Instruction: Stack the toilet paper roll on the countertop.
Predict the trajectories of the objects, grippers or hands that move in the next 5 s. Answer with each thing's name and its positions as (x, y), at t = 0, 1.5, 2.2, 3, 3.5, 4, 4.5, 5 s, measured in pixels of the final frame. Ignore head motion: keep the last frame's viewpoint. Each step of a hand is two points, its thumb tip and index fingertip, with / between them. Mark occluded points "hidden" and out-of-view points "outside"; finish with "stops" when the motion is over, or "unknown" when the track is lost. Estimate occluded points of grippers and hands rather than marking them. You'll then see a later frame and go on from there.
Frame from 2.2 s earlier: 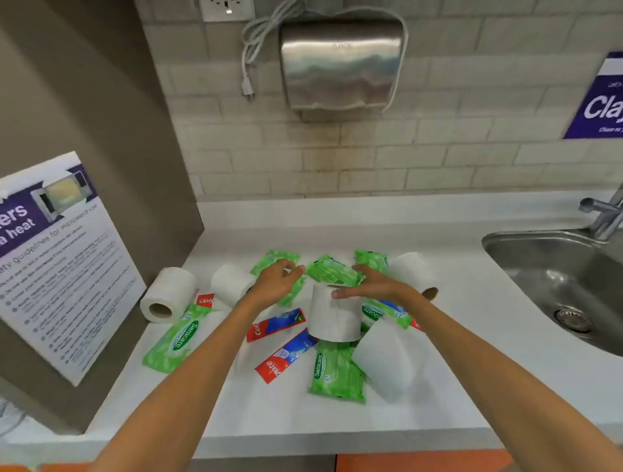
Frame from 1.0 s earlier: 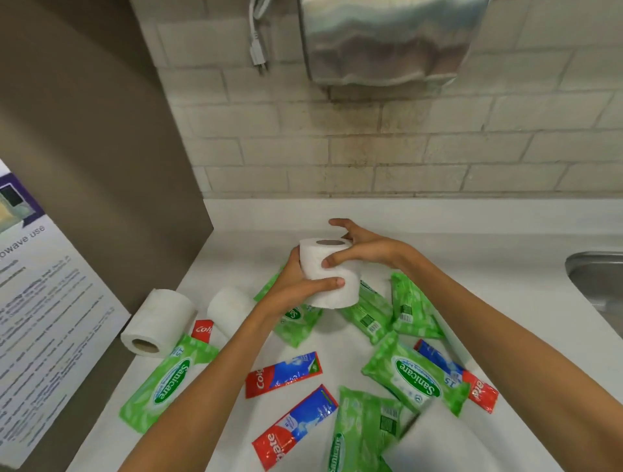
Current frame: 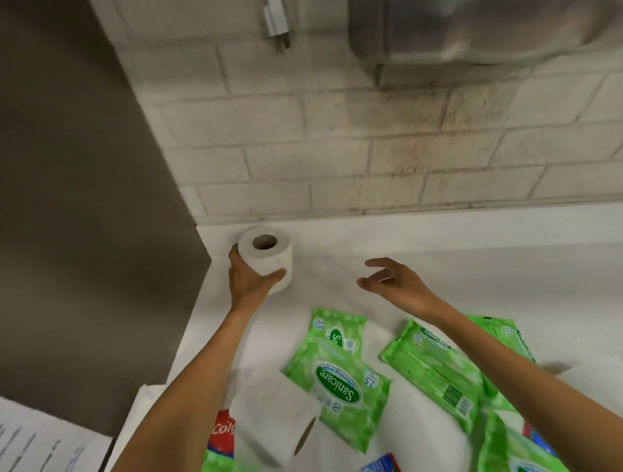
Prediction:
white toilet paper roll: outside outside (621, 411) (453, 327) (363, 290) (321, 254) (313, 253) (317, 259)
left hand: (284, 270)/(240, 243) (434, 439)/(413, 407) (512, 430)/(483, 401) (476, 338)/(410, 295) (379, 297)/(349, 269) (339, 264)/(292, 248) (332, 268)/(288, 264) (347, 293)/(324, 285)
right hand: (356, 279)/(361, 263) (486, 415)/(482, 383) (582, 420)/outside (458, 325)/(436, 296) (384, 285)/(383, 262) (404, 274)/(405, 264) (411, 276)/(408, 266) (426, 286)/(422, 276)

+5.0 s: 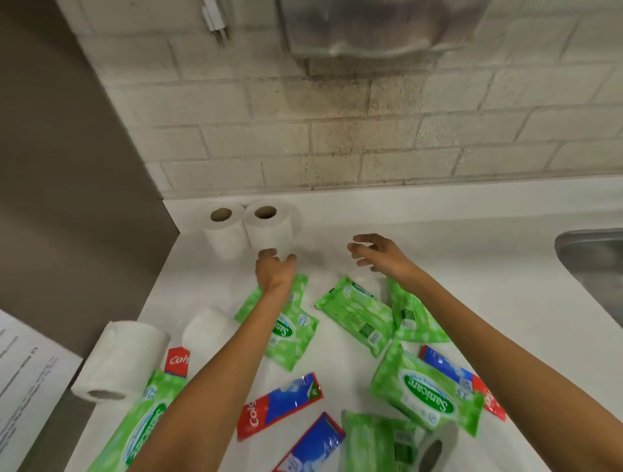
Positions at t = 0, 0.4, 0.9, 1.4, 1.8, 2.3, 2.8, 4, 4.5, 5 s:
white toilet paper roll: (450, 452) (450, 452) (450, 452) (457, 451) (417, 348) (327, 288) (225, 213) (214, 193) stops
left hand: (291, 256)/(274, 251) (347, 313)/(342, 300) (371, 375)/(372, 372) (368, 387)/(368, 378) (392, 374)/(372, 341) (339, 305)/(315, 266) (247, 213)/(203, 200) (239, 207)/(183, 190) (208, 234)/(197, 229) (172, 362)/(167, 356)
right hand: (348, 246)/(351, 240) (380, 304)/(383, 295) outside/(435, 391) outside/(447, 386) (421, 355)/(440, 297) (323, 291)/(336, 234) (293, 242)/(303, 229) (296, 254)/(301, 246) (258, 275)/(264, 262) (207, 371)/(223, 353)

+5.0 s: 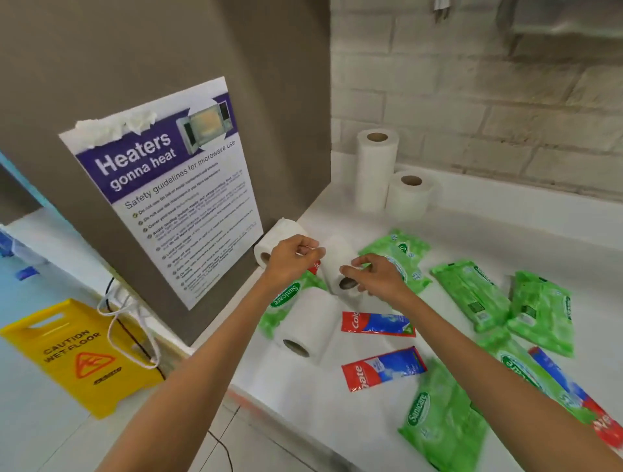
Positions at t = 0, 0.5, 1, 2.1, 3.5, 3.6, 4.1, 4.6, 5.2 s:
white toilet paper roll: (309, 322) (308, 326) (324, 280) (426, 160) (416, 160) stops
white toilet paper roll: (340, 268) (340, 268) (340, 268) (340, 268) (350, 262) (350, 262) (352, 259) (371, 230) (366, 203)
left hand: (322, 249)/(317, 247) (332, 313)/(300, 282) (336, 269)/(327, 260) (361, 194)/(354, 185) (359, 236)/(322, 229) (365, 240)/(321, 236) (368, 250)/(337, 246) (376, 225)/(369, 213) (335, 215)/(322, 198)
right hand: (339, 267)/(350, 265) (336, 268)/(348, 263) (350, 250)/(353, 255) (411, 165)/(442, 155) (395, 207)/(398, 206) (397, 217)/(400, 217) (390, 227)/(389, 230) (371, 224)/(365, 225) (351, 205)/(375, 195)

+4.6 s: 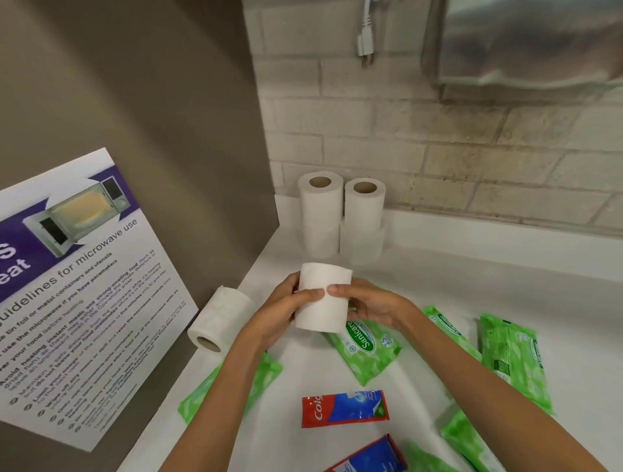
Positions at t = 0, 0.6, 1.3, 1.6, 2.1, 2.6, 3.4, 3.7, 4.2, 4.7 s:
white toilet paper roll: (323, 298) (317, 252) stops
white toilet paper roll: (221, 319) (221, 319) (221, 319) (215, 326) (247, 291) (344, 263) (387, 254) (399, 256) (396, 259) (361, 263)
green Sanicare wet wipe pack: (363, 342) (363, 342) (363, 342) (363, 342) (363, 342) (363, 342) (363, 342) (361, 336) (361, 349) (348, 377)
green Sanicare wet wipe pack: (366, 297) (366, 297) (366, 297) (366, 297) (366, 297) (366, 297) (366, 297) (372, 294) (365, 305) (339, 342)
left hand: (327, 292)/(319, 274) (281, 279)/(266, 259) (261, 293)/(241, 268) (253, 315)/(222, 283) (269, 302)/(228, 268) (357, 251)/(338, 244) (322, 272)/(313, 258) (363, 294)/(351, 276) (369, 308)/(360, 285) (333, 301)/(326, 283)
right hand: (322, 291)/(317, 287) (302, 257)/(327, 241) (314, 256)/(342, 237) (305, 270)/(320, 260) (300, 281)/(304, 275) (343, 267)/(340, 259) (371, 273)/(402, 247) (380, 269)/(416, 247) (380, 269)/(412, 249) (348, 275)/(377, 252)

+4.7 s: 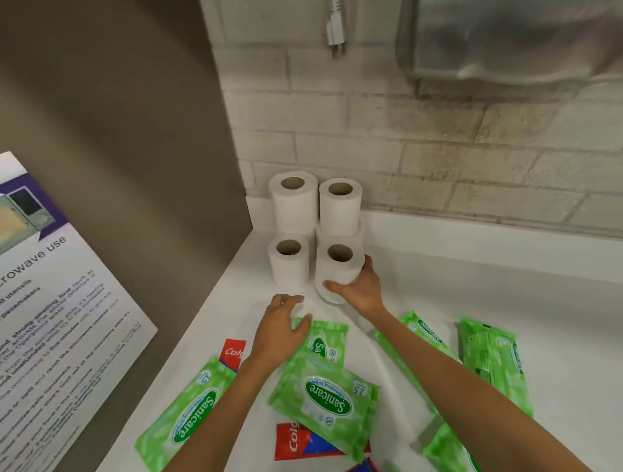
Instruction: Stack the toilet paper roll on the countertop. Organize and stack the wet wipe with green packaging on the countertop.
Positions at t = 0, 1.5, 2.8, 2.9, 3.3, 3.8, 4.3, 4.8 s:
green Sanicare wet wipe pack: (326, 401) (326, 401) (410, 412) (429, 402) (443, 338) (440, 276) stops
left hand: (310, 313)/(302, 292) (308, 307)/(295, 287) (386, 387)/(384, 366) (403, 381)/(402, 372) (416, 329)/(419, 329) (421, 281)/(424, 279) (438, 297)/(424, 267) (441, 300)/(430, 271)
right hand: (325, 283)/(355, 257) (342, 289)/(362, 269) (410, 363)/(410, 355) (430, 342)/(428, 331) (500, 309)/(495, 306) (504, 287)/(500, 286) (498, 290)/(494, 286) (505, 288)/(498, 284)

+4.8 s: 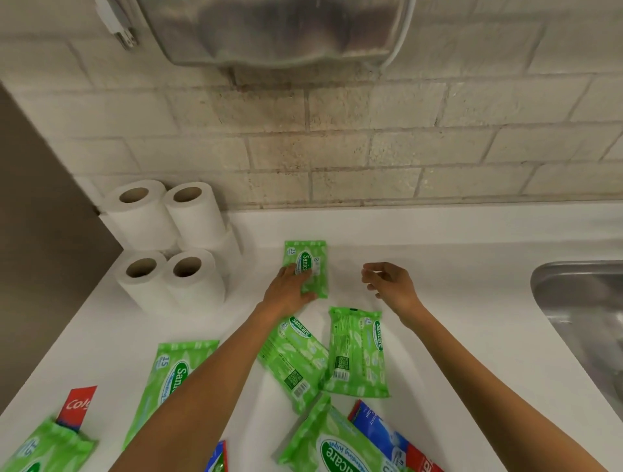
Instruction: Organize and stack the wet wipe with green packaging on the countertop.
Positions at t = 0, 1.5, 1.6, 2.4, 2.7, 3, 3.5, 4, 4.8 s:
green Sanicare wet wipe pack: (306, 268) (287, 294) (287, 294) hidden hidden hidden hidden hidden hidden
green Sanicare wet wipe pack: (171, 386) (181, 390) (186, 388) (292, 280) (303, 266) (303, 267) (303, 268) (302, 266) (304, 263)
left hand: (317, 292)/(309, 264) (191, 405)/(147, 399) (185, 402)/(166, 395) (237, 309)/(241, 303) (230, 320)/(228, 308) (230, 323)/(228, 309) (230, 329)/(229, 315) (226, 331)/(225, 319) (225, 345)/(225, 334)
right hand: (364, 270)/(363, 267) (237, 383)/(241, 371) (240, 381)/(244, 372) (300, 294)/(303, 293) (305, 274)/(317, 274) (311, 273)/(320, 275) (296, 299)/(319, 260) (298, 293)/(315, 262) (253, 305)/(267, 292)

